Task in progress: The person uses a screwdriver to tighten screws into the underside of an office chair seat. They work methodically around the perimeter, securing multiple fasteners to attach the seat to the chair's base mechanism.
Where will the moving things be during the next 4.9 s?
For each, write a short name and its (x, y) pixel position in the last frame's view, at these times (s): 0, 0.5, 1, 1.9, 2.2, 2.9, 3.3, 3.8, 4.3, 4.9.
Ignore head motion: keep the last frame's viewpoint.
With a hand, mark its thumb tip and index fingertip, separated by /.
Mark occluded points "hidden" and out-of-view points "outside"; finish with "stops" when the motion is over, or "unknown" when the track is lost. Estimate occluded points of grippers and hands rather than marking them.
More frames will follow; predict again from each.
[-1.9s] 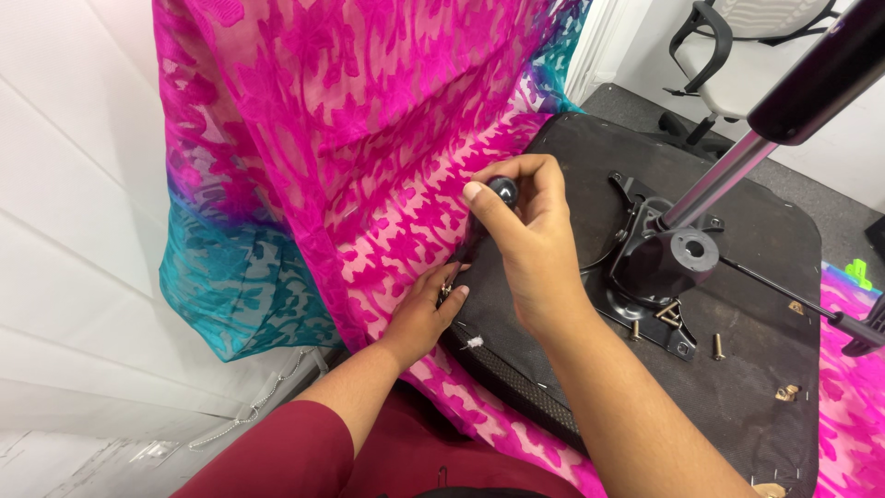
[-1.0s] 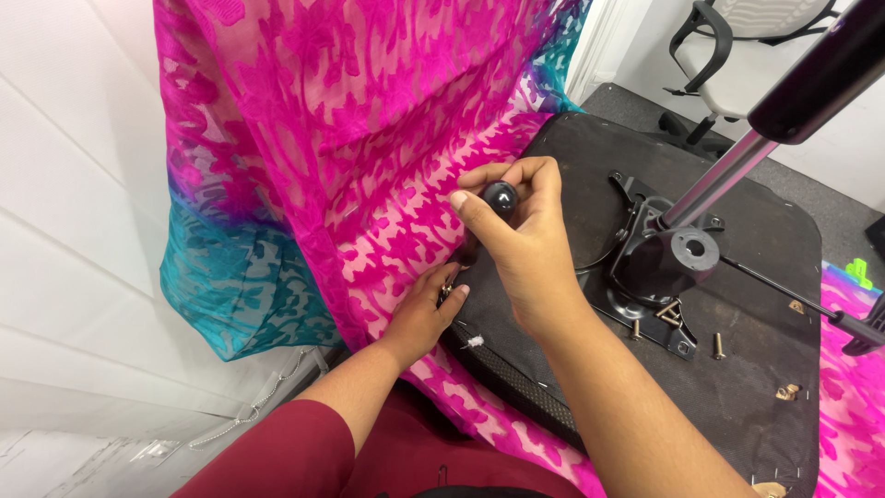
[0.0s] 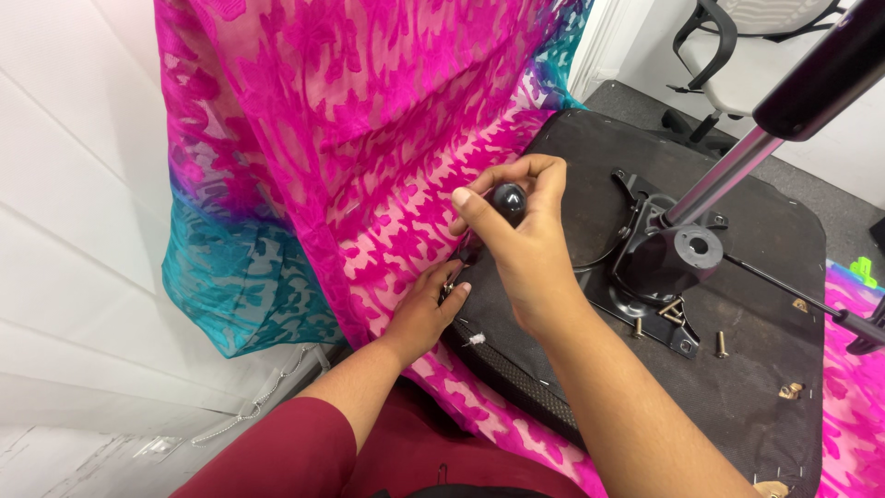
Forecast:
right hand: (468, 195)/(506, 172) (476, 187)/(509, 182) (514, 184)/(482, 161) (506, 186)/(481, 160) (472, 189)/(509, 180) (483, 186)/(496, 176) (476, 190)/(496, 161) (475, 188)/(505, 181) (498, 188)/(482, 167) (512, 179)/(489, 155)

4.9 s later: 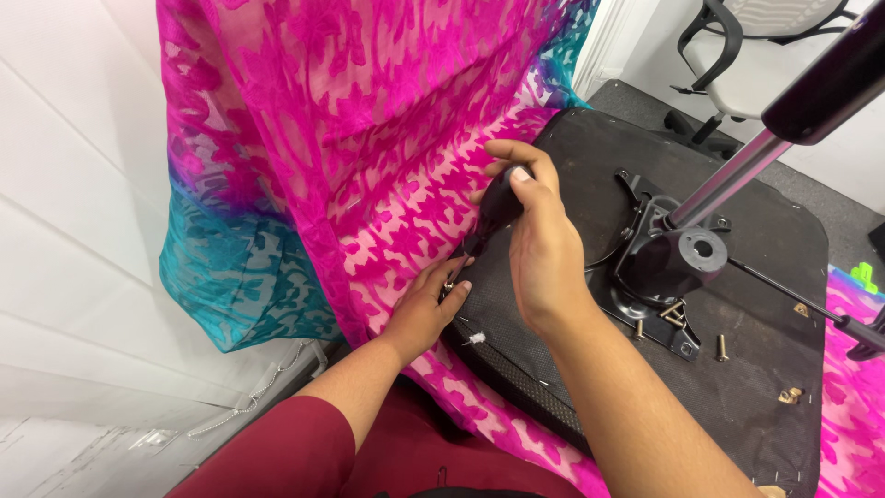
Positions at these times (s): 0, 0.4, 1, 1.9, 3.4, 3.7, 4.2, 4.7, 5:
black-handled screwdriver: (488, 219) (487, 231) (481, 223) (490, 230) (491, 232) (490, 221) (487, 232) (486, 219) (479, 235)
left hand: (468, 287)/(466, 257) (468, 287)/(457, 257) (468, 285)/(457, 256) (467, 286)/(457, 258) (466, 286)/(454, 257) (466, 284)/(458, 255) (465, 286)/(452, 258) (465, 286)/(458, 259) (465, 285)/(449, 258)
right hand: (520, 175)/(495, 150) (480, 186)/(504, 179) (487, 184)/(497, 173) (484, 188)/(519, 172) (486, 186)/(514, 179) (505, 186)/(490, 161) (482, 193)/(505, 185) (511, 188)/(482, 161) (470, 200)/(495, 186)

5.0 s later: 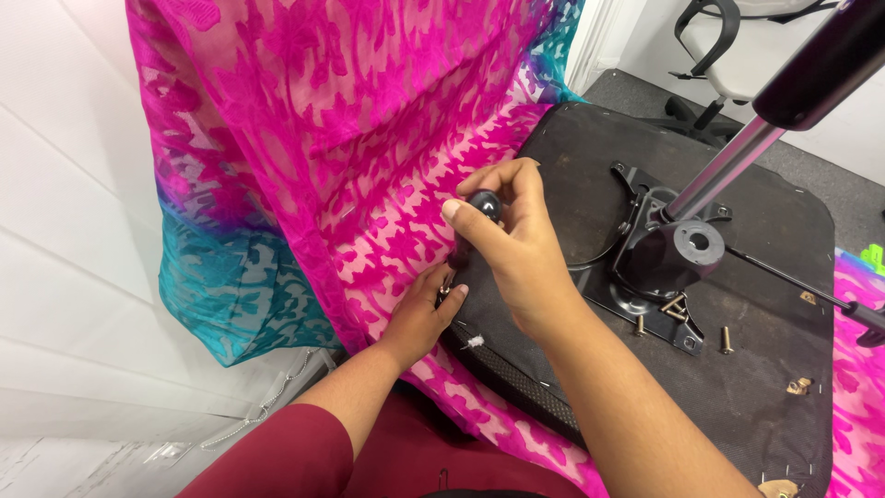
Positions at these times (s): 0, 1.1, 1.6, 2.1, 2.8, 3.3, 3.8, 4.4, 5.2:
right hand: (456, 206)/(481, 191) (474, 194)/(466, 174) (481, 188)/(463, 188) (471, 199)/(466, 180) (463, 203)/(481, 189) (477, 206)/(455, 201) (477, 197)/(478, 178) (477, 196)/(493, 192) (463, 200)/(464, 193)

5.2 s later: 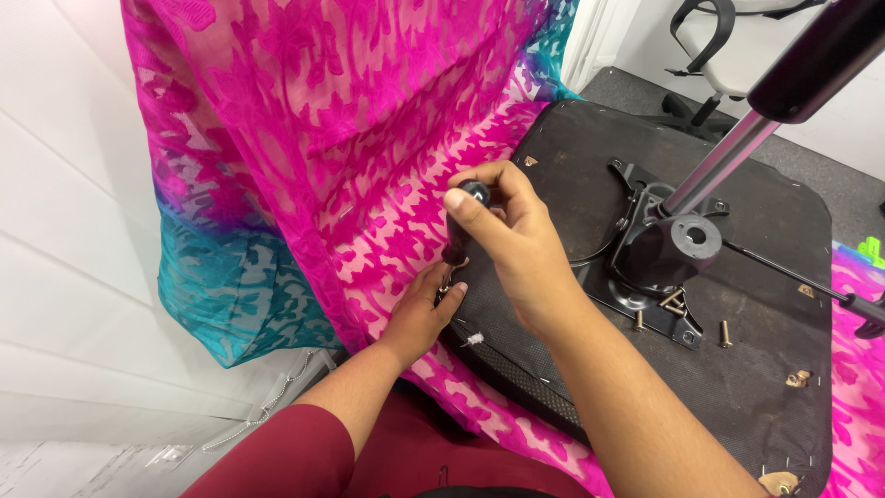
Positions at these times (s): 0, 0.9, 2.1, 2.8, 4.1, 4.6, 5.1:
right hand: (458, 197)/(460, 190) (467, 195)/(456, 190) (463, 199)/(471, 186) (474, 195)/(472, 182) (476, 189)/(468, 181) (465, 197)/(471, 192) (488, 185)/(461, 183)

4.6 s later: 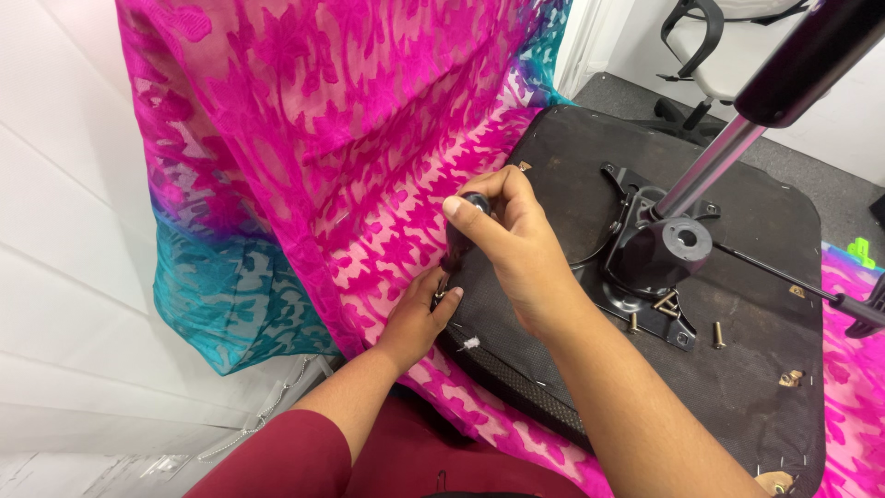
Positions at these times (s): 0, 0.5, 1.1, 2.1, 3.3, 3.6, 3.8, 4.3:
black-handled screwdriver: (460, 241) (469, 236) (460, 248) (468, 245) (475, 252) (502, 251) (551, 245) (627, 291)
left hand: (458, 293)/(442, 265) (458, 293)/(446, 266) (462, 291)/(443, 262) (460, 292)/(442, 264) (457, 295)/(448, 268) (451, 292)/(455, 268) (447, 290)/(460, 268) (442, 298)/(435, 259)
right hand: (458, 202)/(464, 197) (481, 190)/(455, 188) (448, 214)/(464, 204) (460, 204)/(464, 206) (465, 216)/(500, 205) (506, 199)/(527, 206) (564, 182)/(585, 196) (593, 295)/(613, 303)

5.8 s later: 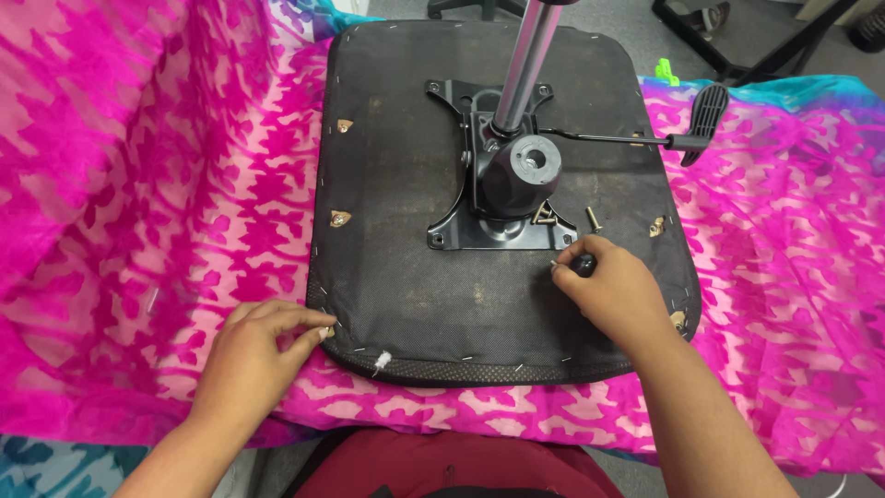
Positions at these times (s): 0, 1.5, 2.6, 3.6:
black-handled screwdriver: (586, 267) (688, 300) (660, 301) (849, 294)
brass screw: (328, 332) (453, 334) stops
brass screw: (555, 264) (655, 299) (637, 322) (663, 322)
left hand: (322, 335)/(327, 317) (467, 286)/(464, 261) (645, 330)/(631, 315) (650, 329)/(641, 317)
right hand: (553, 272)/(563, 263) (648, 307)/(648, 308) (626, 324)/(641, 316) outside

